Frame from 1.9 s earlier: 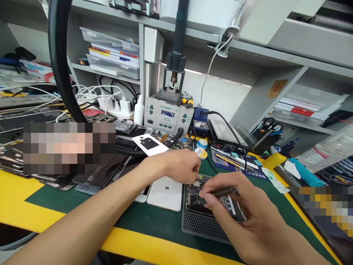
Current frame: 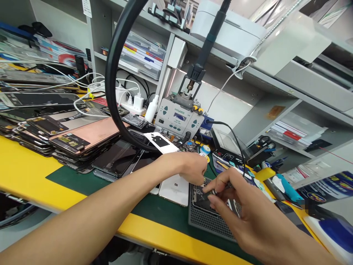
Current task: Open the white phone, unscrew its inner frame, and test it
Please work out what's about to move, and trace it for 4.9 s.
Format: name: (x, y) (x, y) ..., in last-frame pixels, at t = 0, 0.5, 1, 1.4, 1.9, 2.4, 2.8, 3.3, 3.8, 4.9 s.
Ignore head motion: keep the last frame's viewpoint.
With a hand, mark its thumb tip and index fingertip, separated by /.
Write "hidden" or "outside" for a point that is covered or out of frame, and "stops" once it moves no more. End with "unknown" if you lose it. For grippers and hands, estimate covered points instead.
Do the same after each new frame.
gray precision screwdriver: (217, 191) (220, 187) (221, 186) (220, 190) (234, 179) (253, 170) (257, 168) (258, 168) (244, 187) (231, 197)
left hand: (198, 183)/(195, 181) (198, 182)/(196, 182) (198, 181)/(195, 181) (198, 181)/(196, 183) (201, 177)/(203, 180) (220, 182)/(216, 179) (214, 170)/(210, 173) (213, 168)/(207, 172) (209, 167)/(202, 172) (212, 162)/(205, 167)
right hand: (214, 194)/(212, 193) (218, 194)/(219, 189) (218, 194)/(219, 189) (217, 197)/(215, 187) (229, 179)/(232, 171) (248, 165)/(254, 163) (253, 164)/(259, 162) (254, 166)/(260, 162) (242, 181)/(244, 176) (229, 196)/(235, 209)

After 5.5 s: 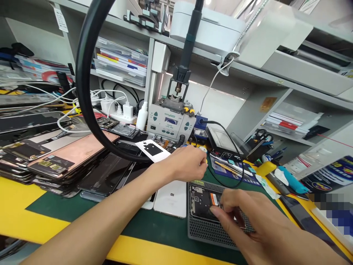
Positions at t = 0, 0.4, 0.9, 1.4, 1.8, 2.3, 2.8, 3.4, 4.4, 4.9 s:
gray precision screwdriver: (222, 206) (226, 201) (224, 200) (223, 198) (221, 200) (219, 201) (224, 196) (242, 173) (254, 166) (251, 182)
left hand: (207, 165)/(198, 170) (207, 165)/(197, 170) (204, 166)/(195, 172) (201, 167)/(195, 173) (204, 167)/(196, 173) (204, 167)/(196, 172) (203, 167)/(196, 173) (202, 179)/(204, 182) (209, 171)/(206, 176) (204, 167)/(202, 173)
right hand: (222, 211)/(227, 221) (220, 205)/(222, 200) (222, 207)/(219, 198) (222, 205)/(220, 199) (221, 205)/(220, 199) (222, 205)/(219, 196) (221, 202)/(218, 193) (238, 167)/(242, 164) (248, 165)/(252, 159) (244, 181)/(249, 173)

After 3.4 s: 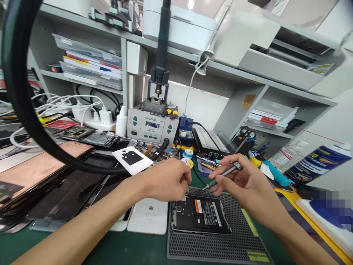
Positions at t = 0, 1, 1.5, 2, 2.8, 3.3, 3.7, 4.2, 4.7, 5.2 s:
gray precision screwdriver: (222, 177) (235, 167) (232, 186) (220, 205) (211, 217) (212, 208) (211, 208) (212, 206) (212, 205) (213, 203)
left hand: (184, 186)/(187, 188) (194, 175)/(191, 181) (187, 171)/(186, 178) (188, 174)/(184, 182) (183, 173)/(181, 180) (182, 172)/(178, 180) stops
right hand: (217, 171)/(222, 166) (229, 166)/(233, 159) (225, 185)/(229, 176) (220, 211)/(218, 199) (213, 224)/(211, 226) (214, 219)/(208, 211) (214, 217)/(210, 207) (213, 215)/(208, 205) (212, 213)/(208, 201) (212, 215)/(204, 203)

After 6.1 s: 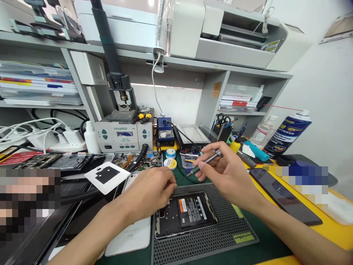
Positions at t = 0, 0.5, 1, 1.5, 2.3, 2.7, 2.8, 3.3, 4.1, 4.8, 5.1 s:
gray precision screwdriver: (205, 163) (209, 161) (209, 161) (209, 164) (203, 174) (203, 177) (199, 184) (193, 194) (180, 202) (181, 194) (182, 198)
left hand: (173, 183)/(172, 191) (176, 175)/(176, 180) (168, 174)/(174, 177) (166, 178)/(176, 179) (165, 183)/(174, 182) (165, 176)/(172, 177) (167, 174)/(171, 177) (167, 173)/(166, 179) (163, 174)/(163, 177) (157, 175)/(158, 179) (159, 177)/(160, 182)
right hand: (198, 161)/(204, 155) (204, 163)/(207, 153) (204, 164)/(207, 153) (204, 166)/(206, 157) (200, 174)/(200, 165) (199, 178)/(200, 170) (197, 184)/(197, 175) (192, 196)/(189, 189) (186, 204)/(184, 205) (182, 198)/(178, 194) (185, 203)/(180, 195)

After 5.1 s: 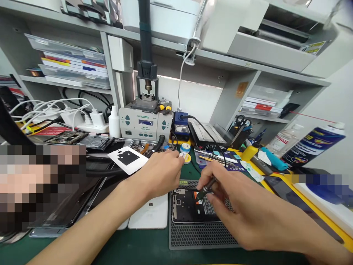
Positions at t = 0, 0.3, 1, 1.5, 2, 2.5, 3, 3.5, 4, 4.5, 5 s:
gray precision screwdriver: (205, 190) (206, 190) (211, 185) (210, 184) (208, 183) (210, 179) (223, 166) (237, 157) (241, 171) (242, 170) (252, 173)
left hand: (179, 168)/(177, 173) (181, 167)/(181, 173) (183, 171)/(184, 176) (184, 170)/(181, 177) (186, 174)/(184, 181) (185, 173)/(183, 180) (191, 190)/(192, 191) (186, 171)/(185, 177) (190, 168)/(188, 174) (192, 169)/(190, 175) (195, 171)/(190, 178)
right hand: (208, 195)/(204, 187) (208, 194)/(204, 186) (210, 193)/(206, 182) (209, 193)/(206, 184) (205, 193)/(200, 184) (204, 185)/(200, 175) (213, 167)/(215, 158) (229, 152)/(234, 147) (234, 166)/(235, 161) (235, 167)/(237, 162) (241, 174)/(243, 169)

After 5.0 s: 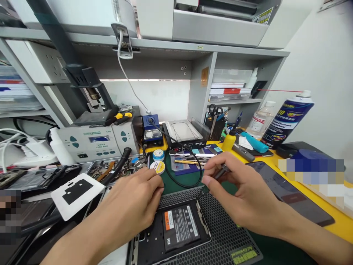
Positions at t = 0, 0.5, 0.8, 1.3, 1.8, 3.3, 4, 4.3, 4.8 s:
gray precision screwdriver: (217, 176) (213, 177) (204, 177) (200, 179) (201, 178) (203, 179) (203, 179) (204, 177) (205, 174)
left hand: (160, 186)/(159, 195) (163, 192)/(160, 205) (162, 193)/(159, 205) (157, 189)/(153, 201) (156, 189)/(153, 199) (156, 188)/(150, 200) (156, 189)/(150, 199) (157, 190)/(151, 200) (167, 195)/(167, 205)
right hand: (207, 180)/(207, 174) (205, 181)/(202, 174) (197, 183)/(198, 178) (199, 184)/(198, 179) (197, 184)/(196, 179) (200, 187)/(200, 177) (199, 186)/(200, 175) (199, 187)/(198, 176) (198, 174)/(198, 163)

